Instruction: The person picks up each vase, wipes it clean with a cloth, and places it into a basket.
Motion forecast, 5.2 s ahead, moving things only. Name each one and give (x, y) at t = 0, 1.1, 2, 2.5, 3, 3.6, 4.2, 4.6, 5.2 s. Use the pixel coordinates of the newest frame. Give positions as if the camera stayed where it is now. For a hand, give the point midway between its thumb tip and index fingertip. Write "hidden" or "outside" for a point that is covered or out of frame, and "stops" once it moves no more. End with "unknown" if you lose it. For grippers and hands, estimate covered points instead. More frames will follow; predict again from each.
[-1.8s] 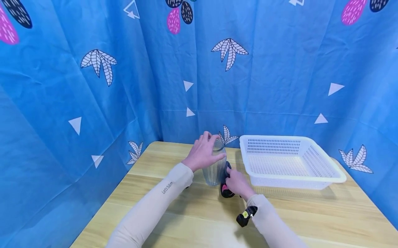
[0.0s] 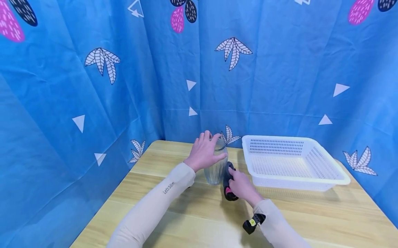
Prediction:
dark gray and pink cloth: (229, 182) (229, 176) (231, 167) (231, 168) (228, 182) (230, 165) (229, 177) (230, 180) (230, 157)
right hand: (227, 172) (228, 168) (228, 160) (228, 157) (226, 174) (227, 158) (228, 168) (228, 171) (227, 150)

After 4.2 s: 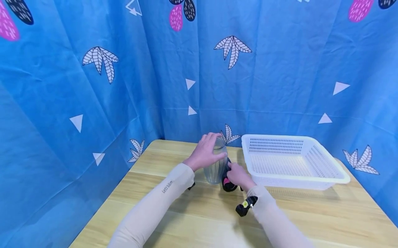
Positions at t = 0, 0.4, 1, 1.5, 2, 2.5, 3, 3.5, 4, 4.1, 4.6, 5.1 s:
dark gray and pink cloth: (228, 176) (228, 180) (229, 156) (228, 174) (229, 180) (228, 160) (230, 167) (227, 182) (229, 169) (228, 162) (230, 165) (228, 181)
right hand: (227, 167) (227, 170) (226, 149) (226, 166) (227, 171) (224, 154) (228, 158) (226, 173) (226, 160) (226, 155) (228, 155) (226, 173)

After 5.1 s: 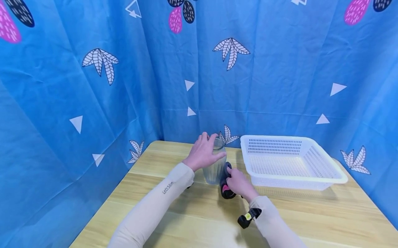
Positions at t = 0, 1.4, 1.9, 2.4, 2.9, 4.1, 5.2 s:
dark gray and pink cloth: (226, 181) (227, 180) (228, 173) (229, 164) (225, 181) (226, 169) (225, 163)
right hand: (225, 173) (225, 172) (225, 165) (227, 154) (224, 173) (224, 161) (222, 156)

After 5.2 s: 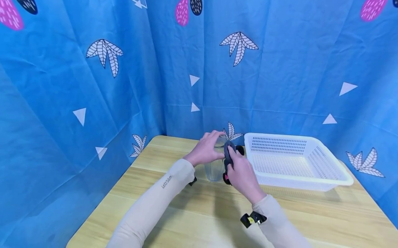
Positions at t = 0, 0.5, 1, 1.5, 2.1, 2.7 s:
dark gray and pink cloth: (229, 161) (230, 164) (227, 181) (224, 173) (229, 156) (228, 167)
right hand: (227, 154) (229, 153) (226, 172) (223, 164) (227, 146) (226, 158)

